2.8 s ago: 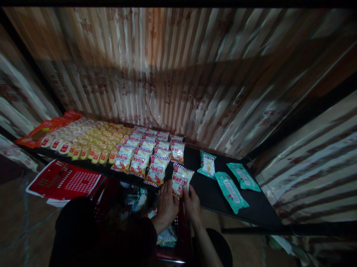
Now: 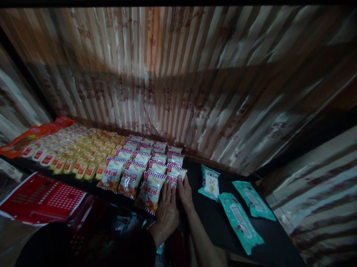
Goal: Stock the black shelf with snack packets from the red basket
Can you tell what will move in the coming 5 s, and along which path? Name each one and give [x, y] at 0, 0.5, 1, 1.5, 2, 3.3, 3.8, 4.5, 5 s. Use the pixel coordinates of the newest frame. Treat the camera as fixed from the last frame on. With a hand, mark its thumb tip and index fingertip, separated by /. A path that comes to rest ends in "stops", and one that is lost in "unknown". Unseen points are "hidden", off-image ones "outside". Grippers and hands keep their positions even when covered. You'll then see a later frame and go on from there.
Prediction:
white shrimp snack packet with striped edges: hidden hidden hidden hidden hidden hidden hidden [142, 237] [148, 252]
left hand: [172, 208]/[174, 188] [173, 209]/[175, 189] [170, 248]/[177, 226] [137, 261]/[142, 243] [124, 266]/[132, 242] unknown
right hand: [180, 177]/[182, 171] [181, 182]/[187, 176] [180, 209]/[183, 201] [147, 247]/[148, 235] [148, 259]/[150, 245] unknown

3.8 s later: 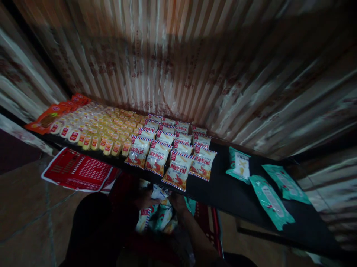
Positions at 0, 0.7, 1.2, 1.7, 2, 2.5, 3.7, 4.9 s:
white shrimp snack packet with striped edges: hidden [169, 208] [178, 221] [178, 236] [182, 245] [182, 246] [180, 240] [177, 246]

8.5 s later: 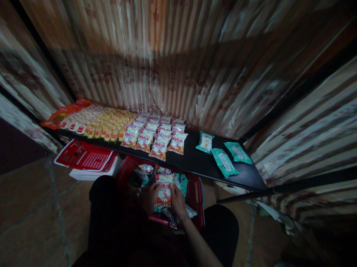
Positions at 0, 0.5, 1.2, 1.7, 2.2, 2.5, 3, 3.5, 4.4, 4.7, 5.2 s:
white shrimp snack packet with striped edges: [163, 192] [165, 189] [169, 190] [171, 185] [179, 172] [182, 164] [183, 154] [181, 149] stops
left hand: [163, 184]/[161, 187] [160, 179]/[164, 183] [163, 182]/[163, 183] [164, 180]/[163, 180] [171, 168]/[170, 167] [173, 164]/[173, 161] [176, 168]/[177, 158] [176, 165]/[178, 155] [166, 155]/[166, 145] [166, 152]/[166, 142] [168, 152]/[166, 142]
right hand: [170, 184]/[166, 187] [172, 188]/[169, 185] [175, 190]/[173, 187] [176, 188]/[173, 184] [179, 177]/[179, 173] [182, 169]/[182, 166] [183, 158]/[184, 157] [182, 154]/[183, 153] [179, 152]/[186, 148] [180, 152]/[187, 147] [180, 150]/[189, 145]

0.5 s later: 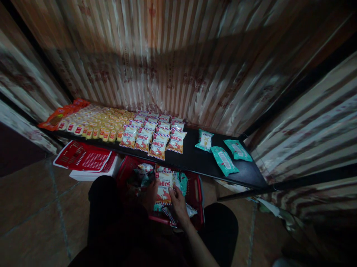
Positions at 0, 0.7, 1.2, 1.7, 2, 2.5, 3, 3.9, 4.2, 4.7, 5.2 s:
white shrimp snack packet with striped edges: [164, 188] [168, 189] [169, 184] [177, 171] [180, 163] [181, 154] [179, 148] [177, 149] stops
left hand: [158, 178]/[163, 182] [162, 182]/[162, 182] [163, 179]/[162, 179] [170, 167]/[168, 166] [171, 163]/[172, 160] [175, 167]/[176, 157] [175, 164]/[177, 154] [165, 154]/[165, 144] [165, 151]/[164, 141] stops
right hand: [171, 188]/[168, 184] [174, 189]/[172, 186] [175, 187]/[173, 183] [178, 176]/[178, 172] [180, 168]/[181, 165] [182, 157]/[182, 156] [180, 152]/[182, 151] [178, 151]/[185, 146] [178, 150]/[186, 145] [178, 149]/[187, 144] [178, 147]/[187, 143]

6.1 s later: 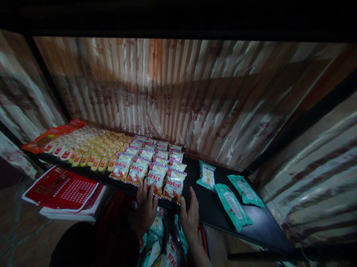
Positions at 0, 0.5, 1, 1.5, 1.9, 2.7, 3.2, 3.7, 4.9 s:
left hand: [154, 197]/[154, 184] [156, 184]/[157, 171] [142, 178]/[144, 167] [143, 175]/[146, 165] [143, 175]/[145, 164] [155, 190]/[161, 180] [165, 200]/[170, 191] [184, 202]/[186, 189] unknown
right hand: [183, 199]/[190, 188] [170, 171]/[173, 161] [146, 154]/[148, 146] [145, 154]/[146, 148] [147, 152]/[148, 145] [158, 152]/[158, 152] [189, 148]/[188, 147] [189, 152]/[184, 151] [168, 234]/[168, 225]

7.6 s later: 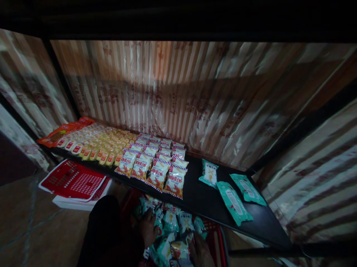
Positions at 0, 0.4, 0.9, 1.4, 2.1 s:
white shrimp snack packet with striped edges: [148, 248] [147, 245] [158, 233] [166, 232] [171, 241]
left hand: [157, 228]/[156, 215] [151, 230]/[151, 225] [158, 219]/[159, 219] [159, 210]/[159, 215] [162, 206]/[162, 216]
right hand: [189, 241]/[190, 235] [190, 242]/[189, 235] [184, 233]/[184, 227] [177, 229]/[173, 222] [174, 249]/[171, 231]

